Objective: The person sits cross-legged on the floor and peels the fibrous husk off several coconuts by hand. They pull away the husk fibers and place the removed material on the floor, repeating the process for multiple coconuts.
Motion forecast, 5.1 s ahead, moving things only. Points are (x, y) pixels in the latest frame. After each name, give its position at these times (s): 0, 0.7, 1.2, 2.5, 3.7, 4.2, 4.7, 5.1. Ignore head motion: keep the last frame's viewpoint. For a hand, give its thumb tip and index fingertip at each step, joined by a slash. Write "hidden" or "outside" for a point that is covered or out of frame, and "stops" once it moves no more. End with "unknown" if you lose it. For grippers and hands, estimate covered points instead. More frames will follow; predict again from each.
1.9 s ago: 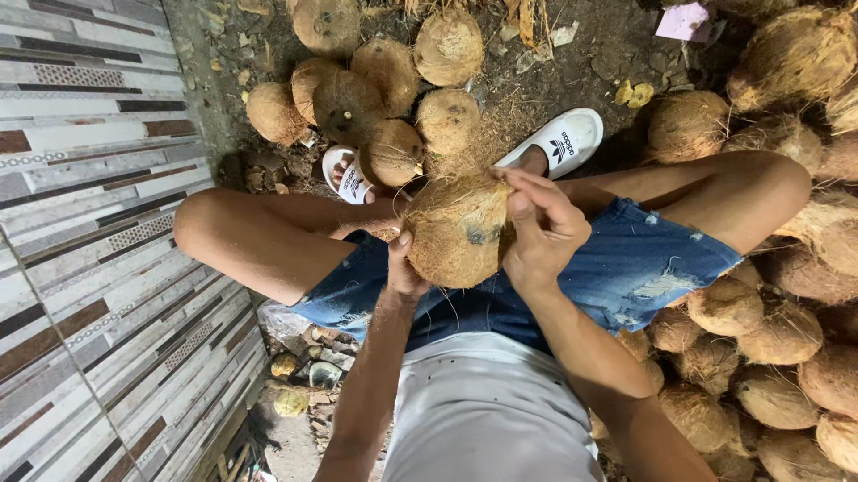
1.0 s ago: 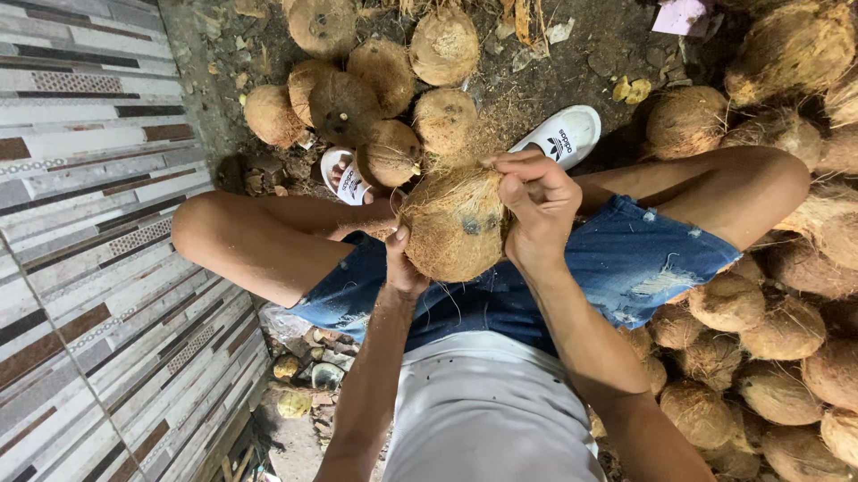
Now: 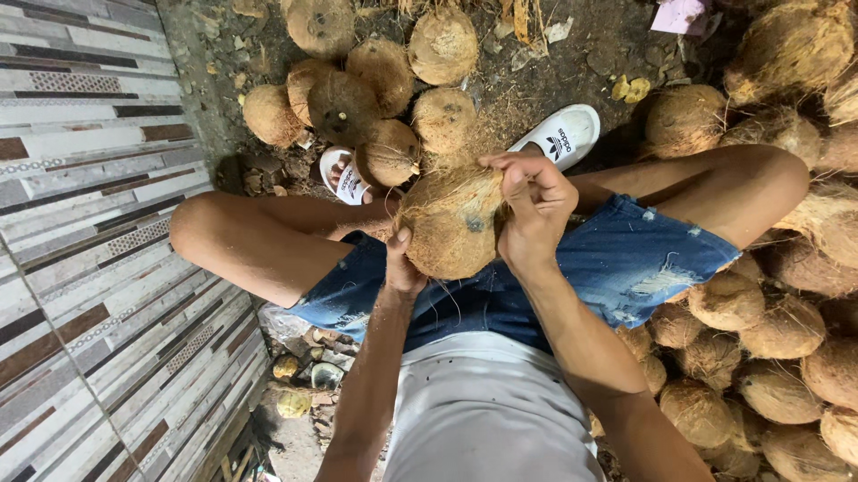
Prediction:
left hand: (405, 222)/(418, 192) (415, 219)/(403, 188) (405, 225)/(402, 192) (420, 231)/(396, 184) (405, 224)/(426, 198) (395, 226)/(422, 205) stops
right hand: (510, 169)/(498, 175) (515, 175)/(498, 174) (509, 175)/(497, 178) (519, 153)/(502, 158) (513, 188)/(521, 167) (506, 185)/(503, 167) (498, 196)/(504, 186) (494, 203)/(499, 192)

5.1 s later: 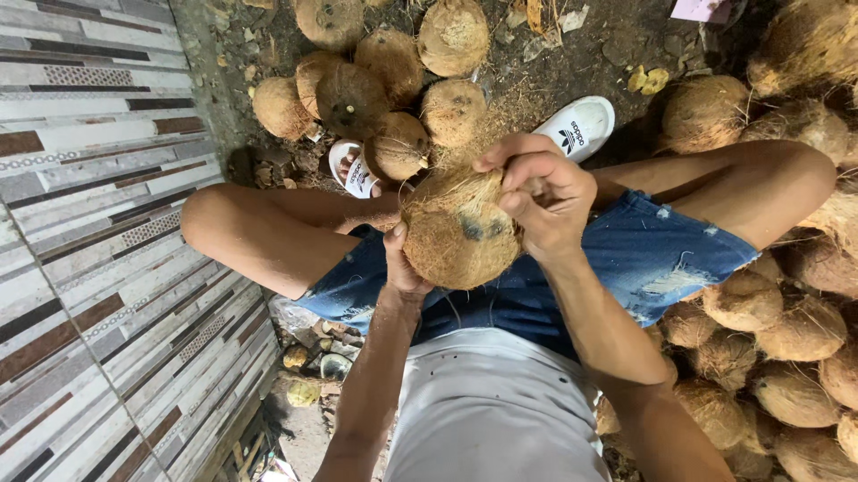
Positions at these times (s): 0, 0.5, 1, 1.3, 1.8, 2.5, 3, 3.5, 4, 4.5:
fibrous coconut with pointed tuft: (461, 230) (457, 231) (456, 225) (455, 224) (449, 213) (466, 232) (436, 217) (455, 235) (448, 226) (456, 219)
left hand: (405, 220)/(433, 201) (406, 206)/(419, 190) (401, 216)/(426, 190) (422, 204)/(414, 178) (412, 192)/(400, 174) (418, 211)/(441, 198) (420, 216)/(406, 174) (398, 228)/(434, 197) (390, 215)/(424, 188) (411, 206)/(440, 183)
right hand: (502, 201)/(507, 190) (493, 197)/(482, 201) (484, 190)/(531, 161) (484, 170)/(527, 205) (494, 156)/(507, 202) (509, 190)/(542, 235) (487, 164)/(517, 216) (497, 200)/(519, 251) (503, 211)/(500, 153) (536, 210)/(521, 208)

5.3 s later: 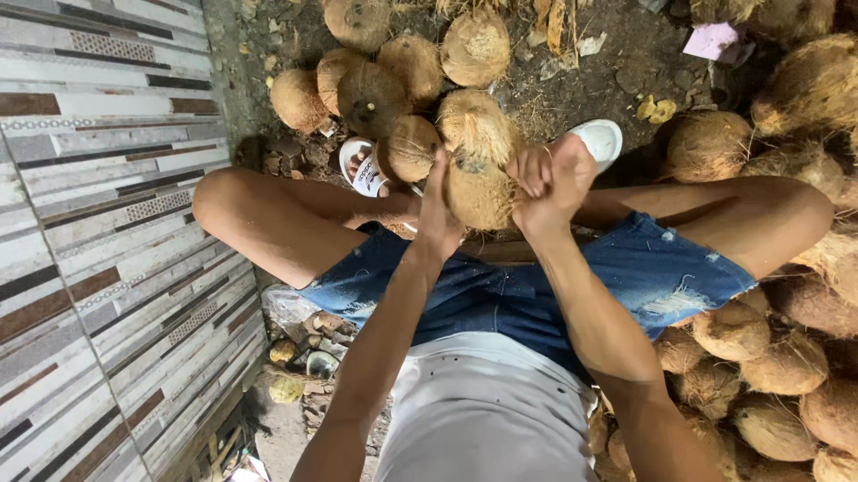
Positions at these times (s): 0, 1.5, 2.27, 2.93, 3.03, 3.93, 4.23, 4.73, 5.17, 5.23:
fibrous coconut with pointed tuft: (480, 174) (489, 127) (484, 129) (471, 129) (472, 132) (463, 129) (458, 134) (456, 132) stops
torn strip of husk fiber: hidden hidden hidden hidden hidden (499, 176) (483, 178) (489, 193) (506, 219) (515, 209)
left hand: (451, 131)/(463, 143) (515, 98)/(468, 110) (523, 121)/(468, 103) (460, 107)/(472, 97) (508, 133)/(429, 100) (461, 100)/(456, 132) (437, 106)/(437, 110) (452, 96)/(429, 132) (440, 90)/(417, 113) (453, 92)/(418, 120)
right hand: (580, 151)/(544, 181) (519, 115)/(536, 148) (505, 161)/(518, 169) (488, 181)/(492, 179) (490, 185)/(495, 189) (504, 200)/(494, 197) (467, 192)/(477, 193) (489, 203)/(480, 205) (516, 239)/(516, 243) (519, 227)/(518, 232)

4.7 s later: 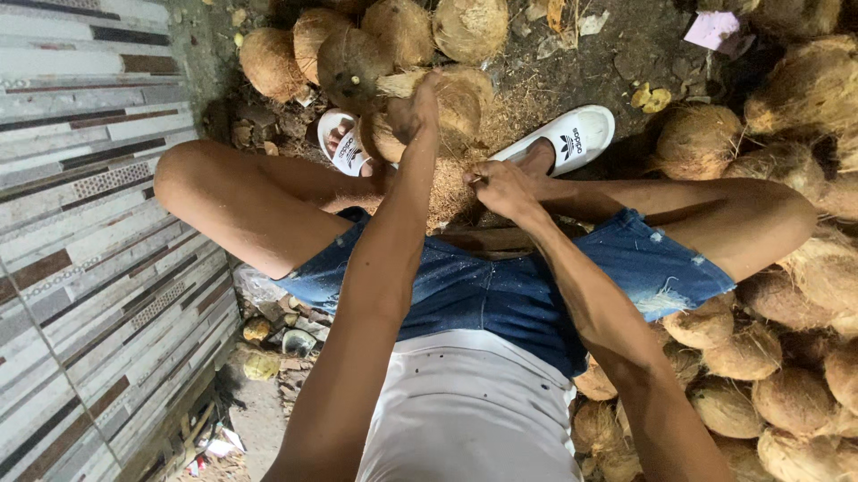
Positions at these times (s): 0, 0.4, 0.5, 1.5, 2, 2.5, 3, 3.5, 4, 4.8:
fibrous coconut with pointed tuft: (442, 111) (438, 108) (440, 108) (434, 118) (434, 133) (435, 126) (434, 128) (433, 129) (430, 123) (457, 106)
torn strip of husk fiber: (473, 177) (490, 205) (499, 196) hidden hidden outside outside outside outside hidden
left hand: (439, 71)/(413, 109) (426, 64)/(400, 87) (440, 67)/(401, 95) (434, 92)/(404, 113) (432, 109)/(402, 128) (432, 90)/(393, 120) (431, 95)/(379, 130) (431, 94)/(391, 121) (433, 95)/(421, 111) (494, 123)/(450, 87)
right hand: (474, 190)/(464, 191) (500, 229)/(500, 233) (504, 217)/(503, 223) (508, 22)/outside (453, 35)/(411, 7) outside outside outside (461, 25)/outside (439, 144)/(467, 92)

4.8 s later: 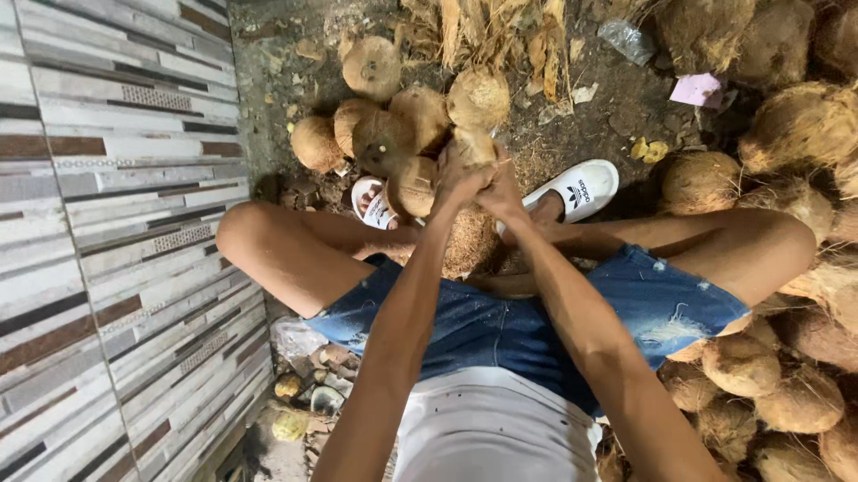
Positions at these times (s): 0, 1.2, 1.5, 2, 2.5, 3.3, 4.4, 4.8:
fibrous coconut with pointed tuft: (472, 166) (498, 235) (475, 252) (478, 254) (475, 253) (476, 253) (479, 260) (483, 257)
left hand: (506, 178)/(466, 153) (437, 221)/(478, 223) (414, 230)/(451, 230) (419, 235)/(451, 232) (417, 236)/(438, 232) (416, 241)/(441, 236) (422, 245)/(443, 232) (430, 250)/(454, 234)
right hand: (458, 197)/(480, 154) (518, 260)/(519, 234) (544, 249)/(537, 196) (523, 214)/(531, 208) (546, 210)/(536, 207) (543, 201)/(537, 200) (549, 218)/(522, 212) (554, 194)/(529, 205)

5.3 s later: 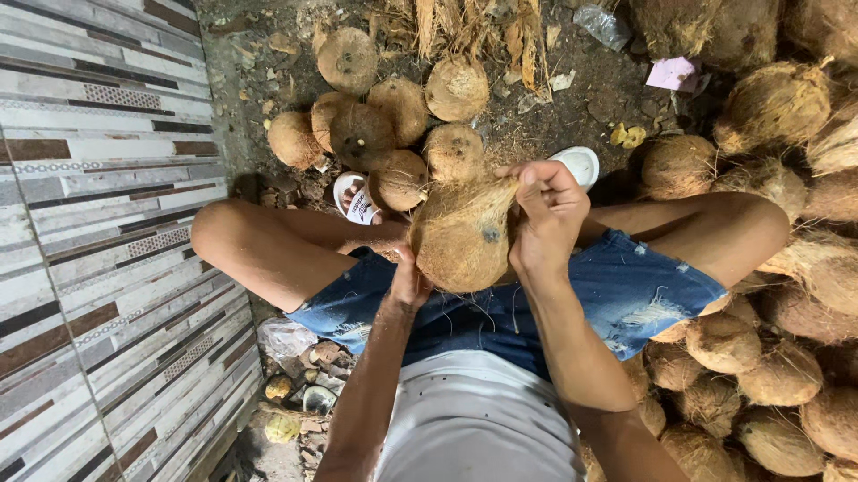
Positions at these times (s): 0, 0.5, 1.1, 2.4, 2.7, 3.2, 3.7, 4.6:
fibrous coconut with pointed tuft: (463, 237) (454, 238) (452, 244) (452, 233) (475, 215) (471, 219) (479, 212) (470, 217)
left hand: (404, 241)/(428, 209) (403, 240)/(424, 217) (403, 237)/(422, 215) (411, 228)/(425, 195) (411, 211)/(442, 211) (430, 207)/(443, 191) (436, 199)/(465, 199) (434, 189)/(451, 190)
right hand: (527, 169)/(518, 178) (520, 177)/(503, 181) (512, 187)/(499, 198) (523, 183)/(494, 208) (477, 245)/(459, 255) (461, 304)/(449, 248) (487, 239)/(469, 242) (481, 252)/(473, 242)

